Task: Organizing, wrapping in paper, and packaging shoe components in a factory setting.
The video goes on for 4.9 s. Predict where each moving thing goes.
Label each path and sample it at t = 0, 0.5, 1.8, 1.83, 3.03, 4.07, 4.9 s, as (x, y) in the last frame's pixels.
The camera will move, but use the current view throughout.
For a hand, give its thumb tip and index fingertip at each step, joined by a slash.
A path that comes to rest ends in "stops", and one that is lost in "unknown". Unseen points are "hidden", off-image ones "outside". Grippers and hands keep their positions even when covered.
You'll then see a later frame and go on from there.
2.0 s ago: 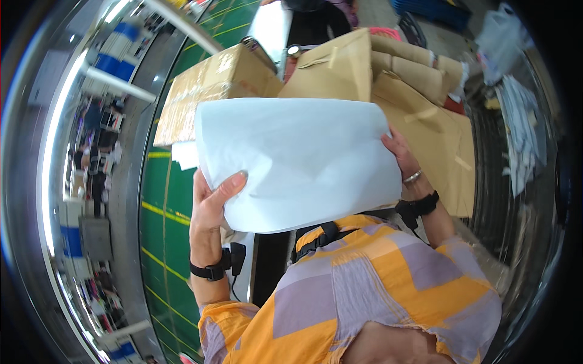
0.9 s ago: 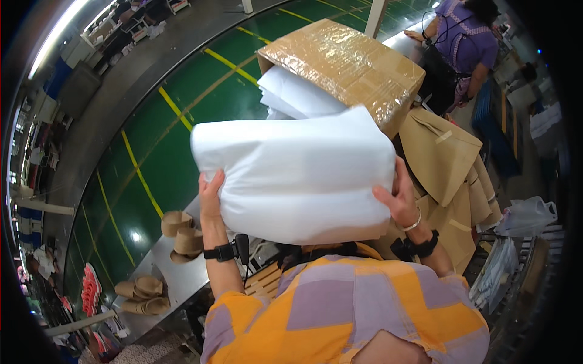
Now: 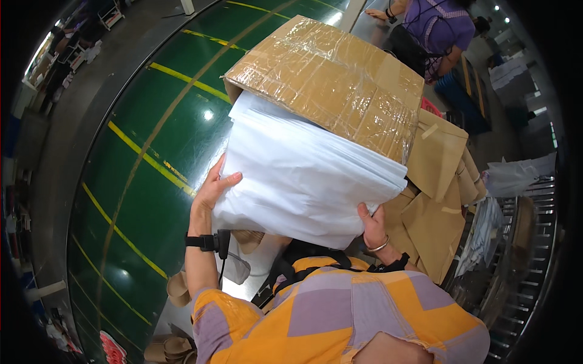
stack of white sheets: (305, 177) (287, 182) (302, 169) (303, 166) (319, 165) stops
stack of white sheets: hidden hidden hidden hidden (368, 222) (378, 183) (374, 236)
brown wrapping paper: hidden hidden hidden hidden (390, 231) (398, 226) (405, 194)
left hand: (240, 176)/(235, 152) (223, 187)/(222, 159) (257, 93)/(258, 83) (258, 90)/(259, 80) (256, 151)/(279, 125) (388, 209)/(387, 197) (376, 229)/(373, 219)
right hand: (360, 205)/(366, 187) (357, 213)/(353, 204) (362, 211)/(352, 213) (360, 208)/(350, 214) (406, 255)/(414, 252) (409, 186)/(409, 183) (441, 159)/(440, 159)

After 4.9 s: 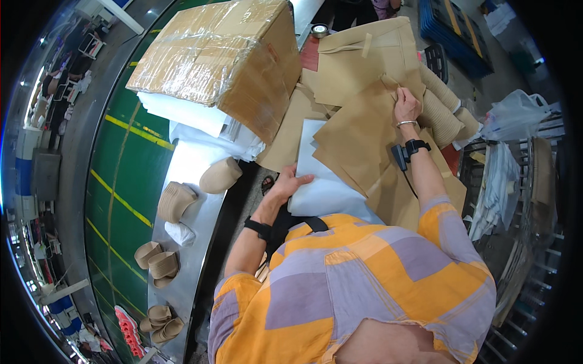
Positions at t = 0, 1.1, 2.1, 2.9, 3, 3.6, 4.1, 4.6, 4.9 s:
stack of white sheets: (323, 187) (290, 180) (203, 135) (189, 133) (189, 133) (187, 135) (187, 113) (187, 111) (191, 107)
brown wrapping paper: (364, 136) (367, 167) stops
left hand: (316, 176)/(315, 167) (243, 224)/(260, 201) (183, 104)/(185, 92) (170, 113)/(173, 114) (168, 112)/(170, 114) (158, 118)/(164, 122) (157, 77)/(163, 79) (155, 91)/(161, 89) (160, 87)/(164, 85)
right hand: (401, 88)/(402, 89) (347, 179)/(312, 120) (241, 135)/(243, 132) (239, 182)/(245, 160) (242, 184)/(248, 164) (247, 122)/(252, 117) (240, 119)/(251, 112) (247, 113)/(253, 109) (247, 113)/(247, 113)

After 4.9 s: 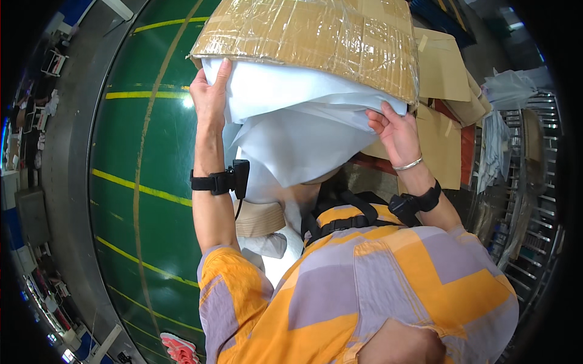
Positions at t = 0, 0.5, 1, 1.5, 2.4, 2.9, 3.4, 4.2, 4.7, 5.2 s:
stack of white sheets: (305, 96) (281, 101) (287, 105) stops
brown wrapping paper: (437, 146) (437, 146) (425, 149) (424, 136) (425, 154) (456, 185) (465, 221) (452, 219) (446, 194) (428, 187)
folded brown paper wrapper with tape: (441, 66) (441, 66) (441, 66) (441, 66) (421, 65) (450, 155) (472, 203) hidden hidden hidden
loose brown paper scraps: hidden hidden hidden (454, 172) (454, 172) (454, 172) (454, 172) (454, 172) (454, 172) (435, 154)
left hand: (228, 67)/(226, 67) (223, 87)/(217, 86) (387, 165)/(378, 150) (402, 130)/(393, 120) (410, 96)/(417, 84) (443, 195)/(443, 192) (461, 239)/(463, 236) (441, 205)/(438, 204) (424, 170)/(421, 160) (415, 149)/(417, 131)
right hand: (384, 107)/(377, 106) (365, 148)/(360, 126) (447, 159)/(463, 165) (432, 151)/(449, 150) (433, 168)/(434, 163) (451, 189)/(446, 182) (459, 235)/(456, 234) (454, 223)/(457, 223) (444, 203)/(447, 201) (434, 193)/(433, 194)

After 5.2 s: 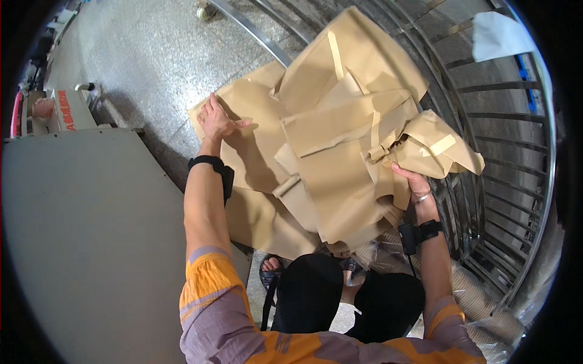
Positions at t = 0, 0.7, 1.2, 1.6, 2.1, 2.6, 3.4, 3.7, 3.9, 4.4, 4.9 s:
brown wrapping paper: (364, 164) (337, 174) (284, 221) (272, 225) (341, 300) hidden hidden hidden hidden hidden hidden
loose brown paper scraps: (255, 123) (340, 84) hidden hidden hidden hidden hidden hidden hidden hidden hidden
left hand: (249, 124)/(213, 94) (307, 138)/(303, 128) (261, 244)/(245, 232) (269, 249)/(246, 238) (357, 333)/(329, 317) unknown
right hand: (394, 164)/(395, 155) (342, 200)/(339, 190) (306, 226)/(303, 198) (288, 231)/(309, 195) (358, 320)/(343, 292) unknown

